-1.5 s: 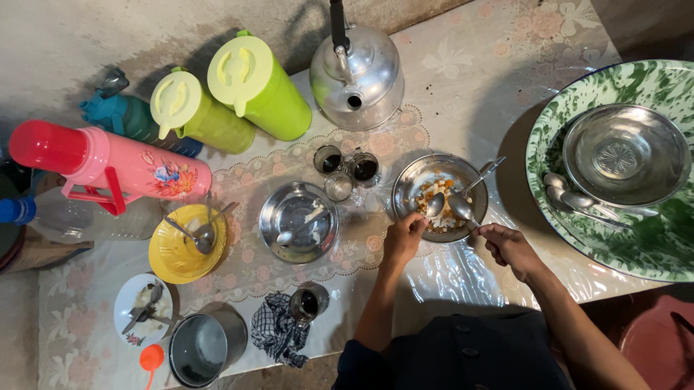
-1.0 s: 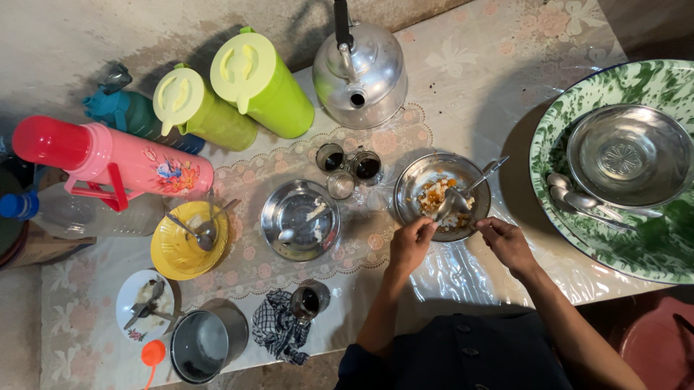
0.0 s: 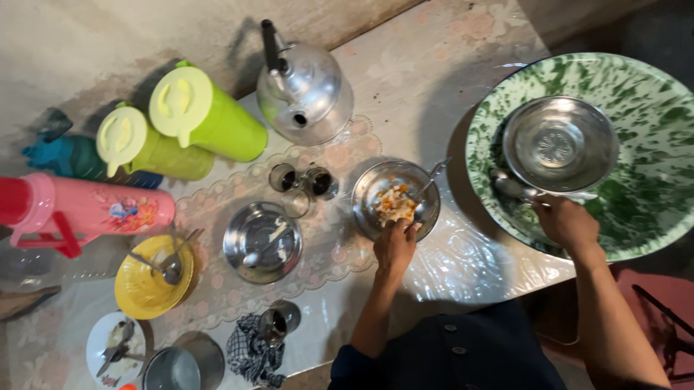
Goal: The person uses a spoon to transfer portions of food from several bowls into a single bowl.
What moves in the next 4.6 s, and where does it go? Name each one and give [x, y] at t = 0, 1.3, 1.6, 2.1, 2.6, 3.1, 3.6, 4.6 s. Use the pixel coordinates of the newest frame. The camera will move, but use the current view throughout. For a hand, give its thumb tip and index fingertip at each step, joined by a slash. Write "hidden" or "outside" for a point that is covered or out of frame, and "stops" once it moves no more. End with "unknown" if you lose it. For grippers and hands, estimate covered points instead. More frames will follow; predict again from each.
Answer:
steel bowl: [262, 242] [262, 242] [281, 237] [288, 239] [288, 248] [368, 233] [391, 206] [390, 196]
metal spoon: [406, 220] [339, 223] [335, 229] [333, 241] [325, 236] [363, 234] [403, 225] [402, 221]
metal spoon: [261, 250] [261, 250] [261, 250] [261, 250] [261, 250] [261, 250] [387, 220] [375, 231]
left hand: [415, 225]/[409, 225] [327, 242]/[320, 231] [249, 260]/[236, 258] [258, 263]/[240, 258] [248, 274]/[238, 265] [326, 252]/[318, 238] [349, 231]/[353, 224] [362, 238]/[362, 224]
right hand: [533, 207]/[535, 199] [357, 248]/[353, 247] [349, 250]/[346, 252] [344, 257]/[341, 254] [337, 255]/[338, 248] [380, 241]/[380, 228] [424, 239]/[423, 233] [405, 243]/[403, 249]

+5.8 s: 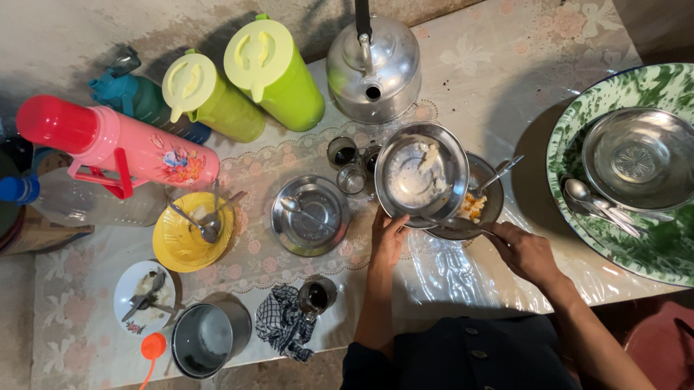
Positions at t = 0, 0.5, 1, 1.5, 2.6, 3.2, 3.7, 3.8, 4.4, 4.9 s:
steel bowl: [422, 175] [438, 198] [440, 197] [429, 192] [446, 159] [449, 165] [455, 170] [457, 172] [456, 169] [456, 163]
metal spoon: [466, 227] [450, 225] [440, 227] [461, 201] [474, 191] [505, 170] [476, 155] [493, 163] [481, 175] [482, 184]
metal spoon: [440, 223] [430, 215] [433, 214] [447, 196] [456, 183] [477, 170] [497, 158] [497, 160] [493, 175] hidden
left hand: [407, 218]/[392, 194] [400, 206]/[400, 198] [402, 208]/[404, 203] [387, 207]/[387, 198] [406, 173]/[407, 154] [404, 172]/[407, 155] [405, 173]/[408, 158] [408, 174]/[411, 158] [405, 173]/[408, 159] [409, 172]/[412, 155]
right hand: [491, 235]/[488, 225] [459, 243]/[459, 231] [454, 246]/[453, 233] [480, 236]/[478, 227] [505, 207]/[502, 198] [525, 181]/[526, 175] [513, 179]/[518, 179] [509, 181]/[512, 178] [512, 192]/[512, 186] [516, 194]/[514, 186]

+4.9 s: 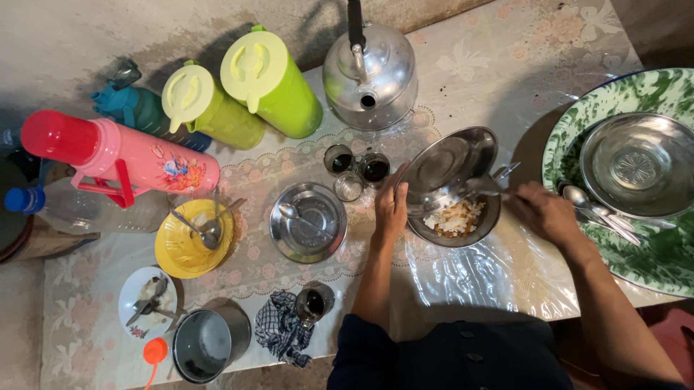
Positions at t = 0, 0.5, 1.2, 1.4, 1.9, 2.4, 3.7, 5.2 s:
steel bowl: [449, 171] [445, 167] [446, 166] [446, 166] [441, 167] [433, 165] [631, 177] [648, 161]
metal spoon: [477, 191] [508, 172] [485, 178] [472, 191] [465, 188] [467, 194] outside [441, 233]
metal spoon: hidden hidden hidden hidden [444, 196] [447, 197] [689, 213] [427, 226]
left hand: [403, 181]/[405, 164] [405, 182]/[405, 163] [401, 182]/[401, 164] [400, 182]/[402, 164] [389, 184]/[394, 174] [382, 184]/[385, 169] [587, 163]/[573, 156] [422, 247]/[426, 253]
right hand: [511, 201]/[509, 192] [526, 195]/[527, 189] [504, 199]/[507, 197] [498, 201]/[499, 197] [488, 201]/[485, 195] [497, 202]/[495, 195] [687, 265]/[679, 251] [465, 249]/[460, 236]

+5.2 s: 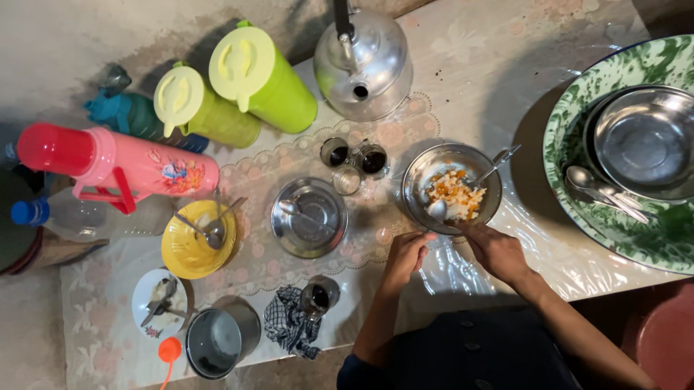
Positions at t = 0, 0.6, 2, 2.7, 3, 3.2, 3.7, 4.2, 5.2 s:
steel bowl: [309, 217] [309, 217] [320, 217] [322, 215] [376, 205] [449, 206] [522, 207] [495, 187] [446, 181]
metal spoon: [447, 222] [461, 216] [352, 224] [362, 210] [388, 215] [427, 215] [538, 193] [597, 199] [446, 178]
metal spoon: [433, 216] [429, 219] [276, 247] [260, 236] [303, 211] [374, 192] [446, 183] [426, 179] [382, 168]
metal spoon: [303, 214] [303, 214] [303, 214] [303, 214] [303, 214] [429, 190] [544, 187] [580, 188] hidden
left hand: [428, 236]/[432, 242] [425, 234]/[421, 232] [285, 261]/[287, 258] [279, 245]/[280, 240] [321, 225]/[322, 216] [389, 217]/[386, 206] [464, 208]/[452, 199] [443, 197]/[433, 190] [392, 186]/[385, 182]
right hand: [471, 238]/[466, 224] [472, 231]/[470, 221] [346, 230]/[360, 221] [354, 233]/[361, 218] [404, 222]/[415, 199] [440, 224]/[445, 210] [559, 213]/[552, 210] [626, 219]/[626, 219] [463, 188]/[453, 174]

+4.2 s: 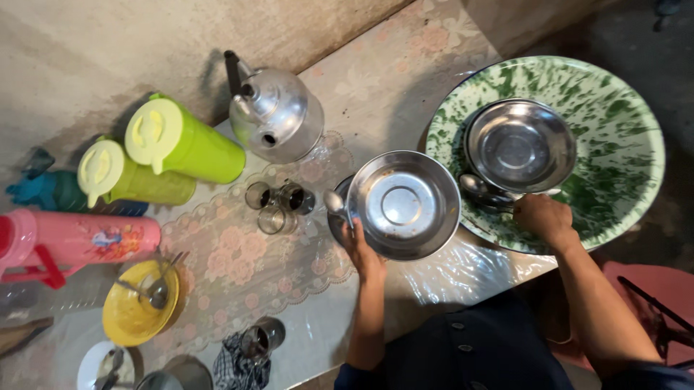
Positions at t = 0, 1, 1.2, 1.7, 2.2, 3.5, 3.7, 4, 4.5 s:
steel bowl: [403, 205] [358, 207] [356, 202] [366, 190] [361, 187] [343, 186] [339, 185] [343, 190] [338, 192]
metal spoon: [493, 200] [350, 204] [354, 190] [363, 179] [346, 190] [377, 165] [371, 171] [362, 162] [364, 167]
metal spoon: [338, 208] [300, 204] [299, 198] [311, 183] [310, 178] [294, 180] [295, 182] [300, 182] [298, 186]
left hand: [353, 222]/[349, 217] [309, 219]/[308, 216] [308, 212]/[314, 208] [320, 200]/[320, 193] [318, 196]/[317, 188] [303, 201]/[301, 193] stops
right hand: [518, 214]/[520, 213] [366, 211]/[356, 200] [370, 203]/[364, 196] [379, 188]/[373, 181] [375, 195]/[363, 186] [397, 173]/[393, 166] [395, 182]/[391, 174] [376, 168]/[373, 160] [386, 174]/[382, 169]

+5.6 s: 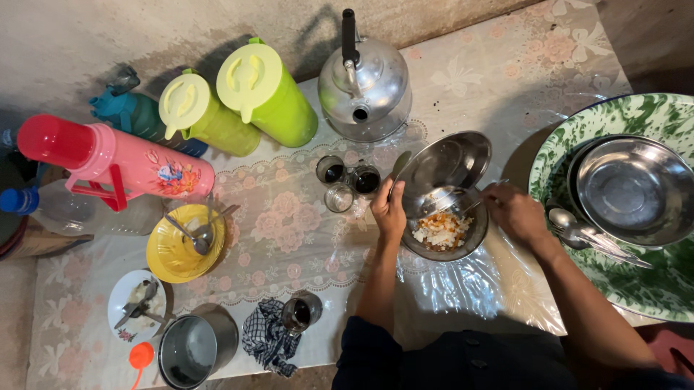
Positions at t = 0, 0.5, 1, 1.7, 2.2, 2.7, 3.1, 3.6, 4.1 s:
steel bowl: [442, 177] [453, 177] [451, 173] [450, 173] [444, 170] [437, 168] [440, 171] [410, 166] [402, 171]
metal spoon: [461, 195] [459, 202] [454, 206] [452, 208] [467, 204] [481, 199] [466, 204] [473, 231] [470, 218]
metal spoon: [399, 168] [407, 167] [406, 162] [402, 162] [395, 163] [392, 162] [391, 164] [363, 164] [352, 170]
left hand: [400, 183]/[396, 173] [406, 181]/[402, 172] [406, 178]/[401, 169] [403, 177]/[399, 168] [398, 177]/[394, 170] [394, 179]/[391, 171] [394, 180]/[391, 172] [372, 183]/[370, 178] [361, 187]/[357, 181]
right hand: [486, 202]/[482, 196] [480, 207]/[473, 202] [473, 211]/[467, 206] [469, 212]/[465, 206] [490, 211]/[482, 204] [495, 207]/[498, 203] [486, 217]/[485, 209] [482, 241]/[483, 233] [484, 242]/[487, 238]

